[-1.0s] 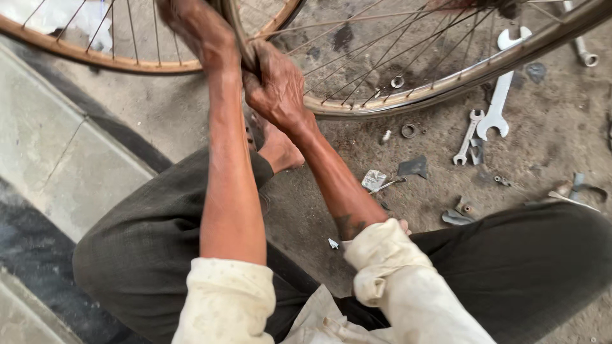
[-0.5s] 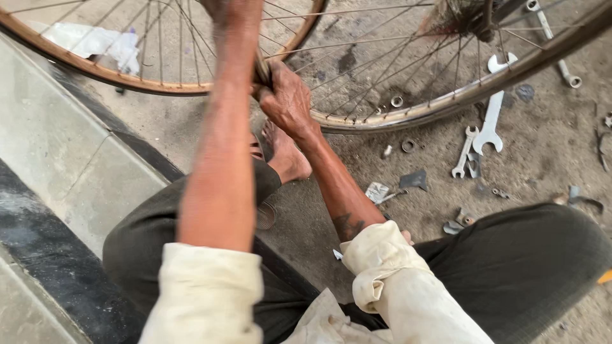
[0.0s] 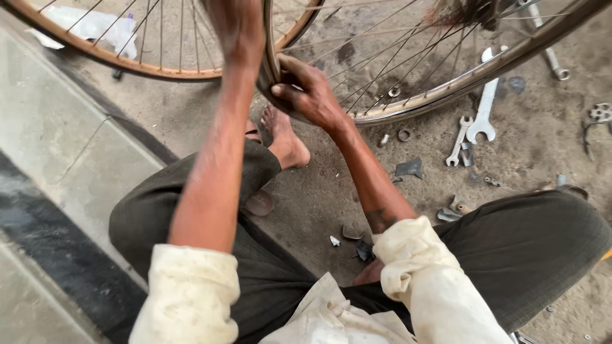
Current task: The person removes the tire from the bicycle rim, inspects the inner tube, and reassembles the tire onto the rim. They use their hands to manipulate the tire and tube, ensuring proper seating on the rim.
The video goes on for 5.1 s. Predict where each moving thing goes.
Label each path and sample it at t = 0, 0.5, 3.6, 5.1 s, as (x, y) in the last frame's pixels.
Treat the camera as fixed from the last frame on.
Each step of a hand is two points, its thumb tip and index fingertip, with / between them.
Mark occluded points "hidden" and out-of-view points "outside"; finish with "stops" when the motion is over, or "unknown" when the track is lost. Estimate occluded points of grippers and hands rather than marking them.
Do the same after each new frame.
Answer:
spoked bicycle wheel with dark tire: (411, 57) (406, 62) (413, 25) (418, 49)
left hand: outside/(236, 6) (234, 39)/(219, 9) outside (240, 43)/(265, 36)
right hand: (282, 85)/(279, 60) (278, 103)/(291, 85) (276, 50)/(283, 36) (292, 90)/(296, 83)

